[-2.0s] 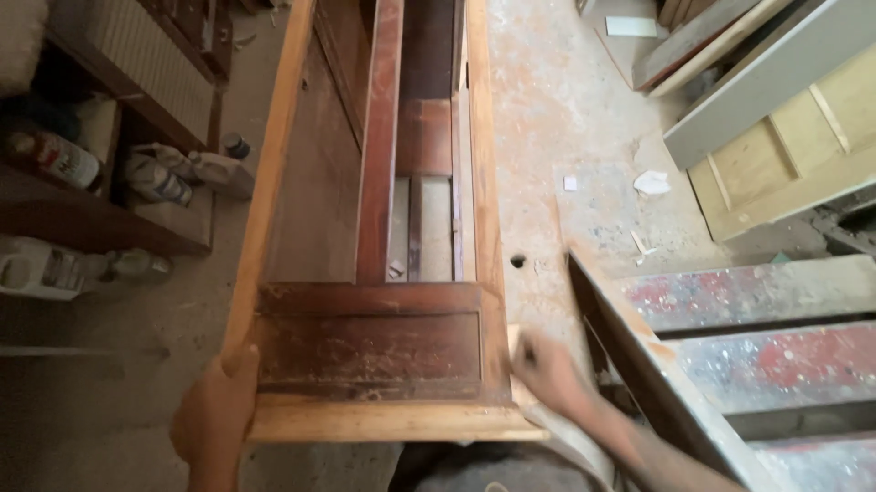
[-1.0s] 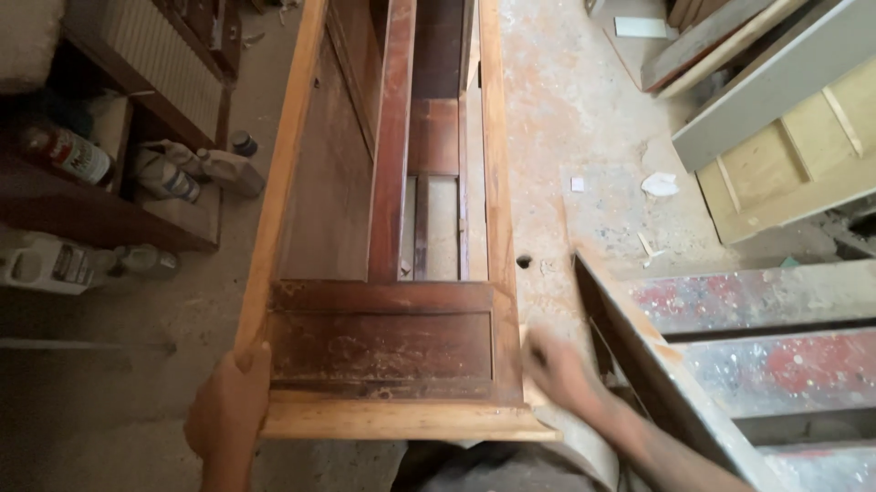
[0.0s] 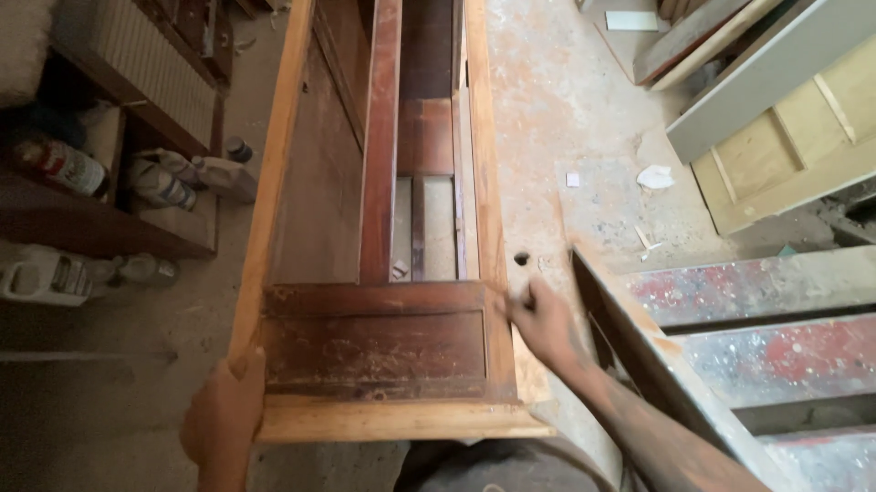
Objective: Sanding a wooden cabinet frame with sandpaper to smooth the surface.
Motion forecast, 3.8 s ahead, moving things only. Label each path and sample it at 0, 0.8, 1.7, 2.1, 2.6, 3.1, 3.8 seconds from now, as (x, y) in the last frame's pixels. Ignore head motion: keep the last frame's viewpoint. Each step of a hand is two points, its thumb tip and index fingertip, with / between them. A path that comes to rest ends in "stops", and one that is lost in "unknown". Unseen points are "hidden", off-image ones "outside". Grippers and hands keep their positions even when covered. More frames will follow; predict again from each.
folded piece of sandpaper: (521, 301) (523, 339) (495, 277) (498, 259) (507, 255) (511, 253) (520, 252)
right hand: (501, 308)/(529, 319) (510, 328)/(537, 329) (490, 277)/(495, 290) (488, 261)/(507, 274) (494, 260)/(518, 274) (493, 263)/(519, 273) (545, 237)/(529, 248)

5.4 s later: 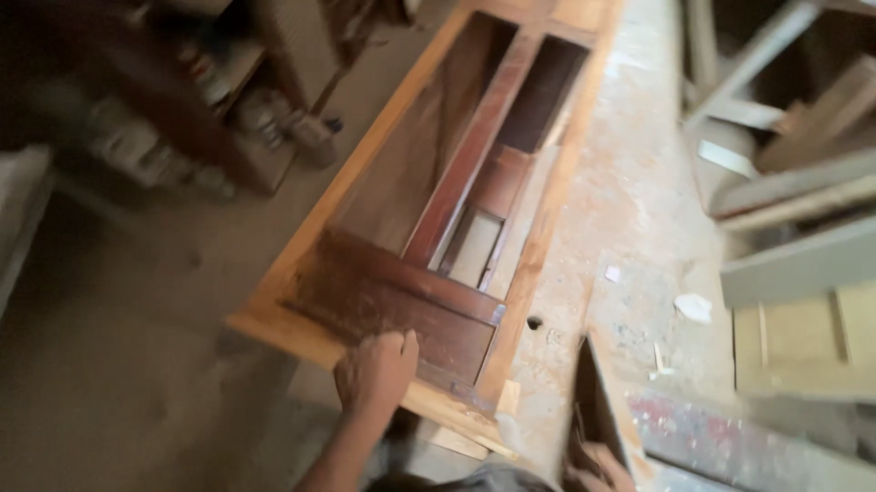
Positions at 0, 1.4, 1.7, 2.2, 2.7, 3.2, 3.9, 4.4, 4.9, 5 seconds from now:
folded piece of sandpaper: hidden (512, 335) (515, 343) (515, 323) (501, 358) (522, 306) (523, 304) (514, 324) (520, 321) (530, 325)
left hand: (411, 335)/(400, 366) (397, 325)/(395, 360) stops
right hand: (573, 456)/(572, 436) (525, 355)/(495, 355) (512, 358)/(494, 362) (527, 359)/(506, 364) (513, 370)/(493, 379) (531, 323)/(509, 326) (523, 320)/(513, 323) (525, 357)/(513, 361) (549, 338)/(510, 322) (532, 357)/(497, 355)

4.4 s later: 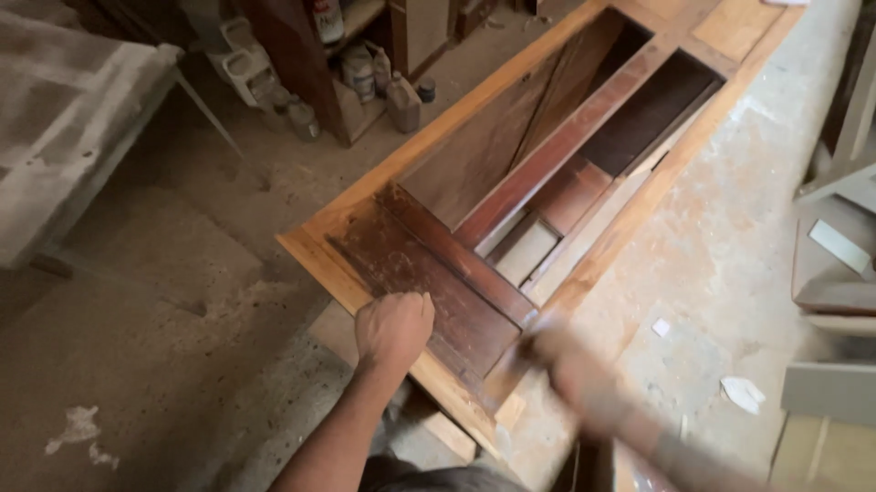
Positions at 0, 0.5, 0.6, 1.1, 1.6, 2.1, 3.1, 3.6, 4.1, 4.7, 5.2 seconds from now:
folded piece of sandpaper: (539, 336) (546, 335) (556, 342) (524, 356) (537, 338) (521, 368) (539, 333) (548, 350) (495, 396) (481, 388) (492, 398)
left hand: (425, 299)/(413, 329) (422, 298)/(411, 326) (422, 297)/(412, 326) (420, 296)/(411, 333) (420, 297)/(411, 329) (423, 297)/(412, 331) (421, 299)/(413, 329) (421, 297)/(411, 324) (422, 298)/(413, 328) (411, 311)/(414, 333) (415, 310)/(411, 336)
right hand: (539, 373)/(525, 373) (571, 363)/(536, 333) (547, 374)/(512, 360) (501, 388)/(480, 386) (506, 362)/(496, 365) (482, 386)/(475, 389) (505, 375)/(497, 366) (571, 360)/(536, 340) (480, 400)/(489, 390) (471, 394)/(473, 389) (482, 403)/(484, 399)

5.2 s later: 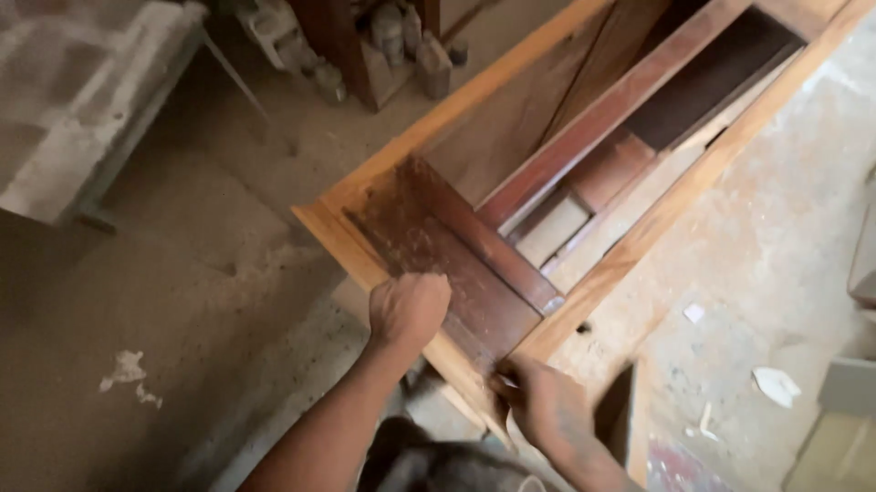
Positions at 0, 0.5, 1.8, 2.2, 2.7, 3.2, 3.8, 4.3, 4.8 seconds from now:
folded piece of sandpaper: (506, 380) (487, 362) (508, 371) (500, 369) (524, 391) (518, 381) (531, 375) (539, 372) (527, 396)
right hand: (495, 385)/(498, 380) (489, 376)/(484, 365) (492, 376)/(498, 373) (487, 372)/(490, 370) (506, 386)/(525, 392) (506, 378)/(506, 388) (523, 380)/(522, 381) (516, 373)/(522, 378) (506, 394)/(517, 398)

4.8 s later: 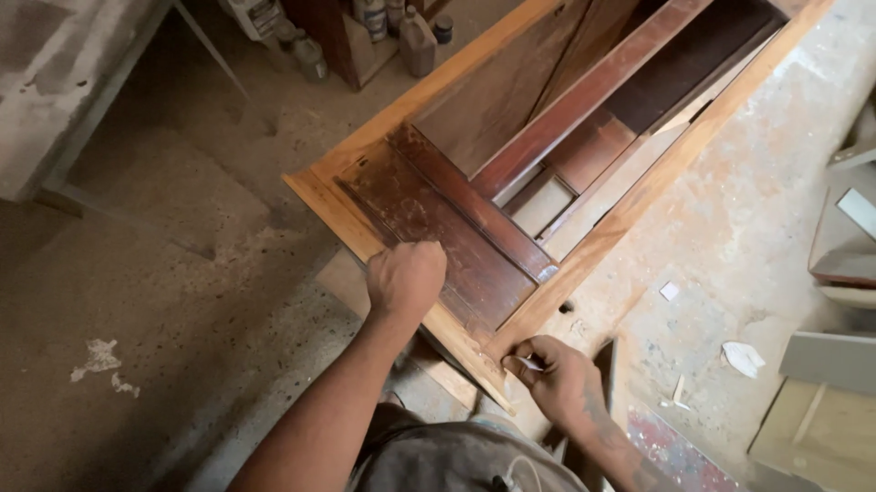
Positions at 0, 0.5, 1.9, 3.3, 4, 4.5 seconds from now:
folded piece of sandpaper: (527, 362) (519, 361) (514, 333) (495, 332) (467, 311) (630, 447)
left hand: (427, 257)/(431, 283) (427, 252)/(429, 278) (432, 261)/(435, 286) (437, 251)/(430, 282) (439, 249)/(433, 280) (463, 301)/(443, 327)
right hand: (506, 361)/(517, 365) (499, 358)/(511, 364) (500, 333)/(504, 336) (483, 329)/(492, 330) (471, 329)/(469, 315) (603, 437)/(619, 446)

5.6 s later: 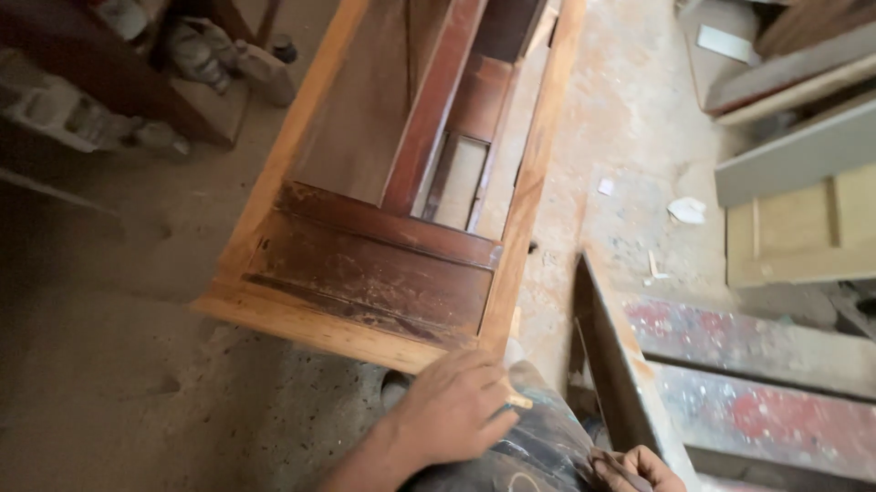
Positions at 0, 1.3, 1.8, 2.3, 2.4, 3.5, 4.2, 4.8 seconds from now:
folded piece of sandpaper: (627, 474) (515, 374) (523, 380) (515, 379) (520, 382) (516, 379) (490, 371) (564, 396)
left hand: (516, 410)/(498, 399) (356, 286)/(351, 339) (350, 286)/(349, 336) (352, 289)/(349, 339) (352, 288)/(349, 340) (350, 289)/(348, 339) (351, 287)/(349, 337) (345, 284)/(342, 335)
right hand: (598, 463)/(628, 482) (506, 380)/(499, 388) (513, 384)/(498, 380) (504, 383)/(493, 380) (506, 384)/(499, 382) (510, 386)/(494, 378) (476, 377)/(480, 382) (566, 407)/(555, 406)

